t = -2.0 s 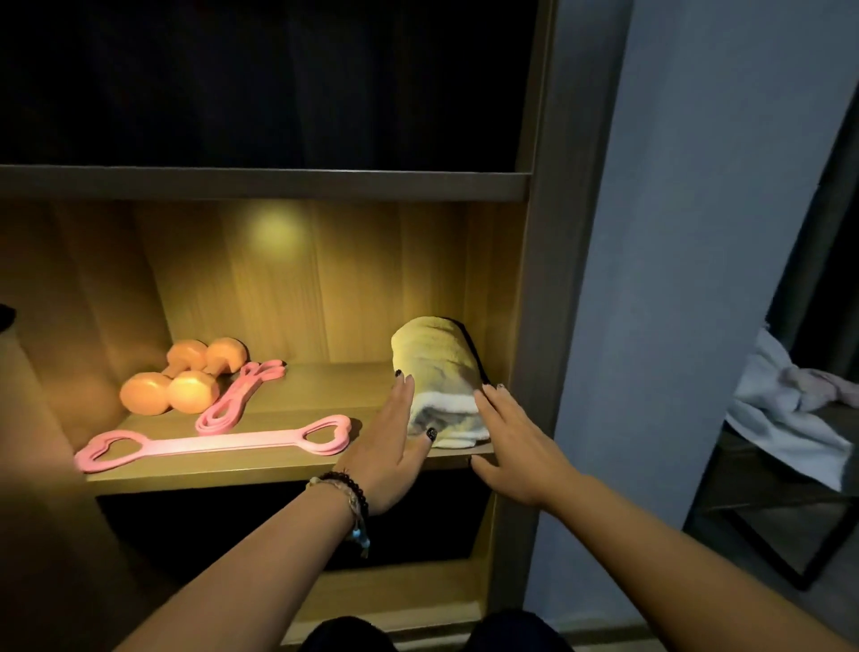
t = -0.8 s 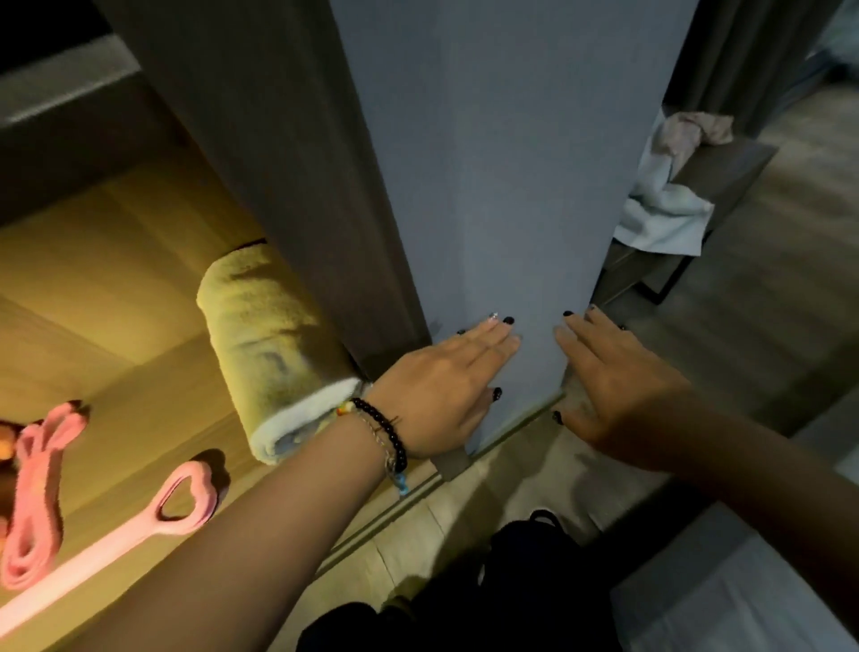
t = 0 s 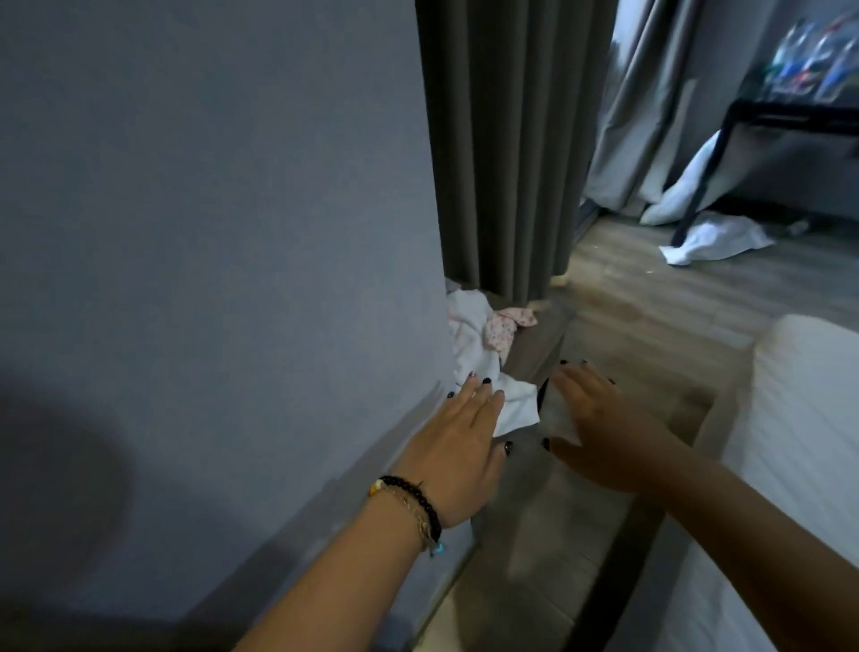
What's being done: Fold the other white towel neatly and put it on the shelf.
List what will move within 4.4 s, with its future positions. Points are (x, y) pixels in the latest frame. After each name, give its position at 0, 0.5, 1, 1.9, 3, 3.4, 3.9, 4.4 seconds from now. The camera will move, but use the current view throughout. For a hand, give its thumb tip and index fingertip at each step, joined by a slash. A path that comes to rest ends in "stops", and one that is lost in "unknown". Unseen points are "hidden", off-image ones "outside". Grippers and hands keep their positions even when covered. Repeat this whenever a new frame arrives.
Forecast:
large white towel: (478, 352) (478, 352) (478, 352) (460, 356) (464, 279) (460, 266) (455, 230) (447, 219)
left hand: (507, 435)/(502, 375) (554, 382)/(536, 327) (546, 312)/(510, 287) (474, 352)/(461, 346) (449, 204)/(450, 202) (456, 265)/(402, 252) (452, 223)/(410, 215) (396, 197)/(387, 200)
right hand: (536, 435)/(545, 358) (578, 377)/(591, 317) (584, 302)/(576, 270) (524, 344)/(517, 328) (457, 233)/(456, 235) (447, 214)/(451, 214) (456, 135)/(460, 136) (506, 160)/(502, 166)

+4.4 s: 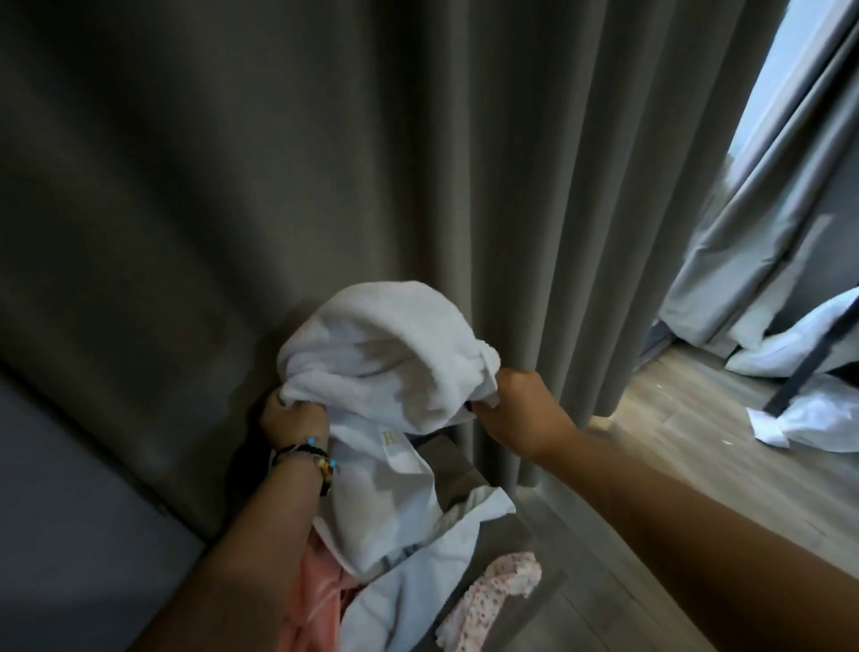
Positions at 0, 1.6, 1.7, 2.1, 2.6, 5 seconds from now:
large white towel: (387, 430) hidden (421, 272) (430, 186) (544, 282) hidden

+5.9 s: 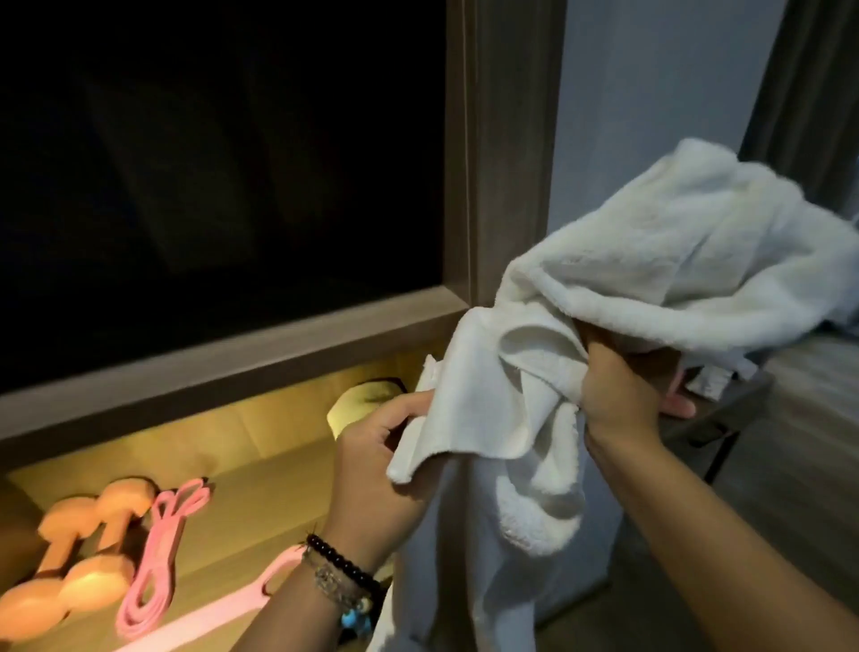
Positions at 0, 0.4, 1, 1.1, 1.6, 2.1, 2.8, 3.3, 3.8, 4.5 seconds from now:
large white towel: (544, 370) (531, 638) (652, 638) (633, 580) outside outside outside outside outside outside
left hand: (469, 437)/(464, 396) outside outside outside outside outside outside outside outside outside
right hand: (574, 327)/(575, 326) (540, 528)/(530, 511) (707, 436)/(808, 329) (701, 294)/(766, 36) outside outside outside outside outside outside

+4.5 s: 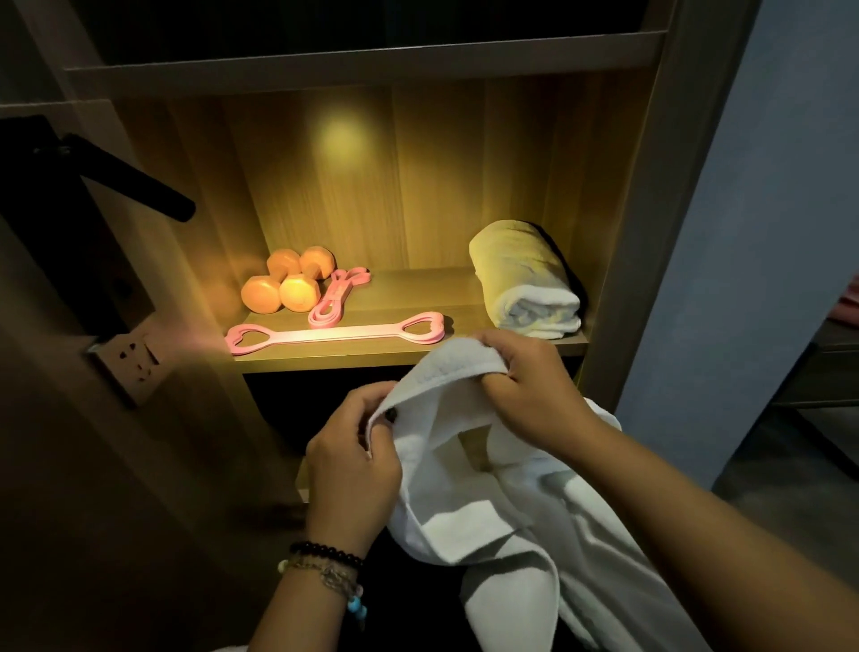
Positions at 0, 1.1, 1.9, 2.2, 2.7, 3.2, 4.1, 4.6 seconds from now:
large white towel: (490, 491) (531, 465) (537, 491) (562, 517) (525, 501) (542, 528) (509, 511) (537, 506)
left hand: (383, 417)/(401, 390) (424, 351)/(446, 347) (444, 366)/(429, 375) (536, 440)/(511, 434) (403, 401)/(404, 404) (494, 426)/(502, 390) (499, 437)/(501, 378) (388, 413)/(390, 415)
right hand: (478, 359)/(452, 354) (595, 360)/(592, 301) (582, 356)/(576, 366) (508, 390)/(515, 371) (550, 382)/(541, 386) (500, 403)/(480, 391) (524, 427)/(511, 418) (613, 441)/(589, 424)

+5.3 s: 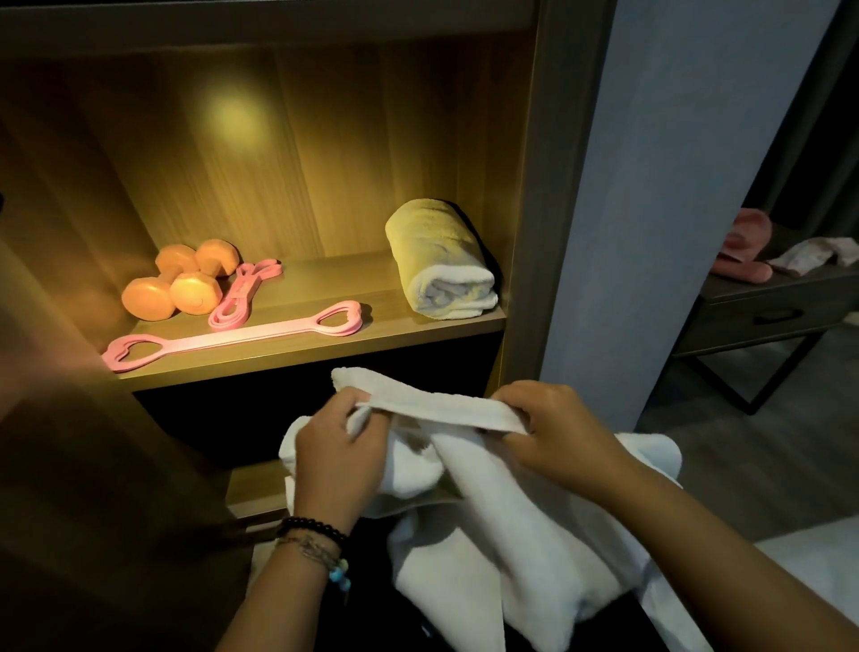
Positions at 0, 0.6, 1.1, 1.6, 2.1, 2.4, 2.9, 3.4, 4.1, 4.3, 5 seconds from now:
large white towel: (483, 504) (480, 491) (445, 454) (439, 438) (426, 462) (419, 461) (408, 461) (418, 457) (402, 171) (365, 54) (251, 88)
left hand: (380, 404)/(383, 416) (465, 428)/(454, 353) (385, 385)/(382, 396) (344, 384)/(343, 394) (367, 404)/(359, 402) (363, 409)/(379, 396) (335, 409)/(387, 389) (339, 382)/(375, 373) outside outside outside
right hand: (490, 432)/(480, 421) (479, 373)/(454, 352) (524, 372)/(500, 349) (515, 347)/(495, 301) (452, 415)/(412, 405) (423, 401)/(428, 399) (376, 417)/(395, 430) (393, 418)/(413, 412) outside outside outside

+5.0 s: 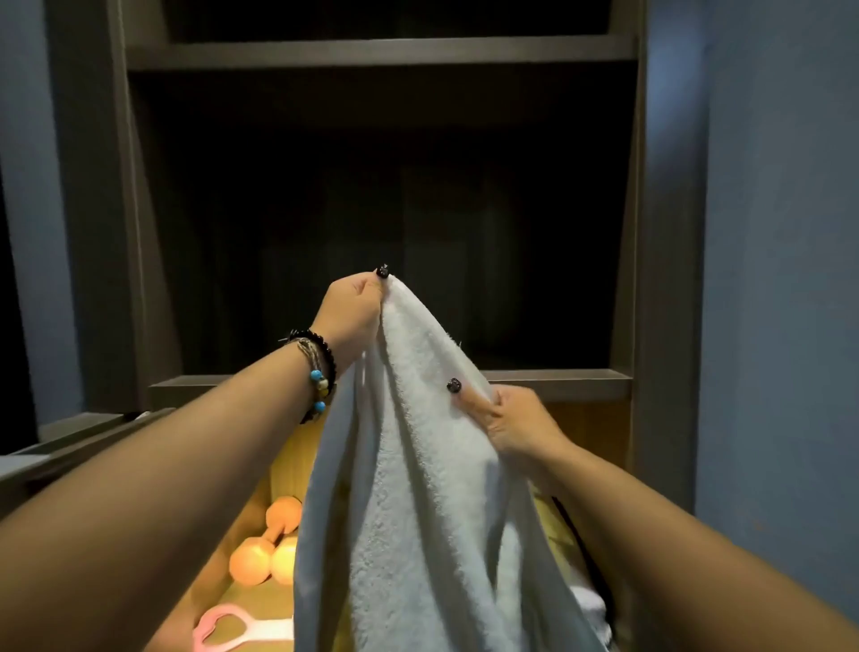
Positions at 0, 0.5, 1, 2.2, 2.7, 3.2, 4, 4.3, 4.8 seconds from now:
large white towel: (429, 491) (525, 398) (436, 490) (430, 541) (470, 543) (503, 552) (478, 559) (472, 588) outside
left hand: (382, 270)/(385, 305) (388, 257)/(388, 254) (382, 283)/(399, 294) (277, 336)/(279, 341) (291, 353)/(286, 357) (316, 380)/(319, 388) (480, 378)/(462, 397) (475, 417)/(461, 436) outside
right hand: (441, 384)/(467, 419) (503, 245)/(520, 226) (455, 370)/(488, 349) (607, 569)/(641, 557) (734, 496)/(727, 504) (774, 502)/(768, 488) (497, 435)/(507, 411) (477, 470)/(478, 462) outside

